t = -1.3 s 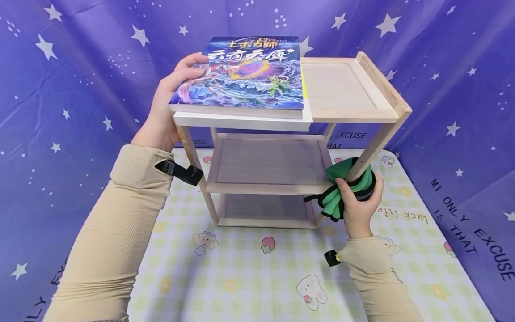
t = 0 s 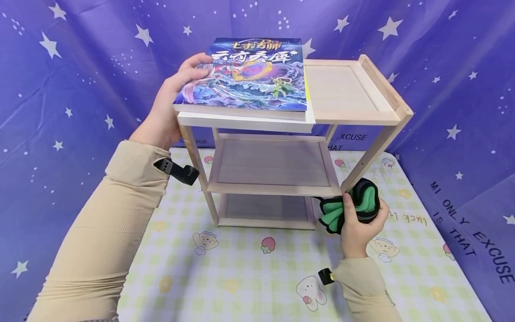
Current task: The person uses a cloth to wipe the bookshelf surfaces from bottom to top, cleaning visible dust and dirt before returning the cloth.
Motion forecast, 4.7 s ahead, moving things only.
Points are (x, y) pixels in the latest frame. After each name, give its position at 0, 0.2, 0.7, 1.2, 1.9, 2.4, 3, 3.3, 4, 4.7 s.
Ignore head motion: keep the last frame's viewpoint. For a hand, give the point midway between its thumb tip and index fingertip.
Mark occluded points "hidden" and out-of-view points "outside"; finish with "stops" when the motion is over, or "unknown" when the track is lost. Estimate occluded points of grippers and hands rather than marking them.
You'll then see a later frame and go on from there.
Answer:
green cleaning cloth with black trim: (352, 206) (359, 209) (365, 211) (346, 201) (312, 178) (285, 170) (259, 167) (241, 165) (215, 158) (202, 158)
right hand: (367, 195) (374, 200) (384, 203) (359, 190) (320, 162) (292, 154) (262, 146) (242, 142) (209, 123) (198, 127)

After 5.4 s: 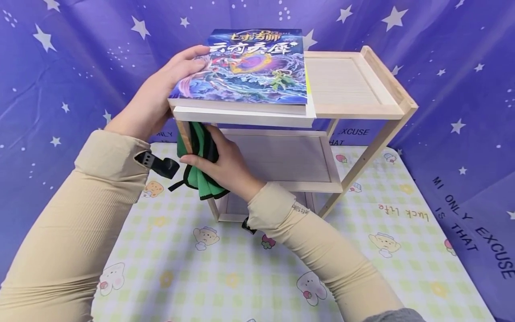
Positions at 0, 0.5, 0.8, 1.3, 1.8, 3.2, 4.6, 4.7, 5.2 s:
green cleaning cloth with black trim: (201, 159) (205, 167) (205, 173) (207, 177) (209, 179) (209, 181) (201, 152) stops
right hand: (197, 139) (198, 151) (197, 157) (197, 164) (198, 166) (195, 169) (193, 114) stops

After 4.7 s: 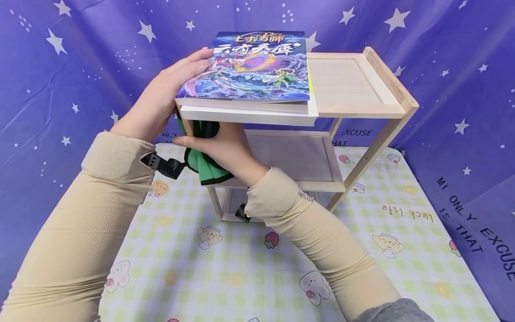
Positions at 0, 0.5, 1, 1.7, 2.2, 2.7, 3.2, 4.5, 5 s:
green cleaning cloth with black trim: (204, 149) (205, 151) (208, 161) (212, 177) (215, 177) (235, 178) (283, 191) hidden (375, 60)
right hand: (198, 112) (196, 114) (193, 139) (200, 161) (210, 163) (237, 164) (285, 177) unknown

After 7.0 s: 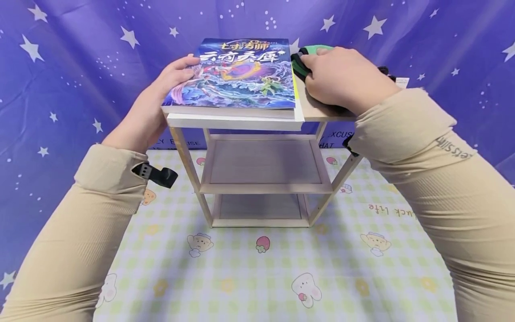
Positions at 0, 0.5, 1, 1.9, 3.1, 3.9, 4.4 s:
green cleaning cloth with black trim: (323, 72) (323, 71) (325, 74) (327, 99) (319, 78) (320, 79) (324, 86)
right hand: (313, 60) (314, 61) (314, 64) (317, 80) (310, 59) (313, 68) (320, 77)

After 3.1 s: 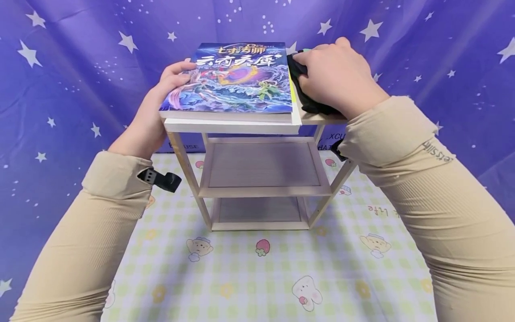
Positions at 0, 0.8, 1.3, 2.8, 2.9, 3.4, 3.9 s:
green cleaning cloth with black trim: (315, 80) (316, 81) (320, 89) (319, 81) (319, 81) (328, 94) (342, 105)
right hand: (306, 62) (309, 70) (316, 80) (310, 63) (309, 64) (314, 79) (329, 88)

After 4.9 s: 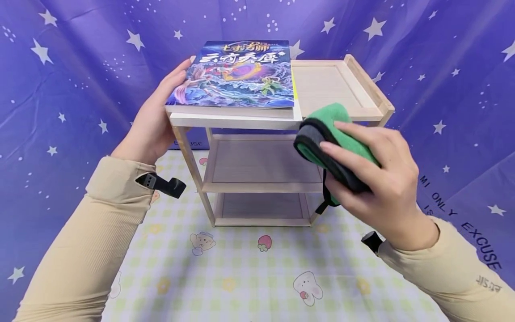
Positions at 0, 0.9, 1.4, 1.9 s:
green cleaning cloth with black trim: (336, 148) (283, 237) (284, 246) (285, 253)
left hand: (194, 64) (182, 78) (179, 92) (172, 112)
right hand: (335, 155) (285, 249) (285, 258) (285, 261)

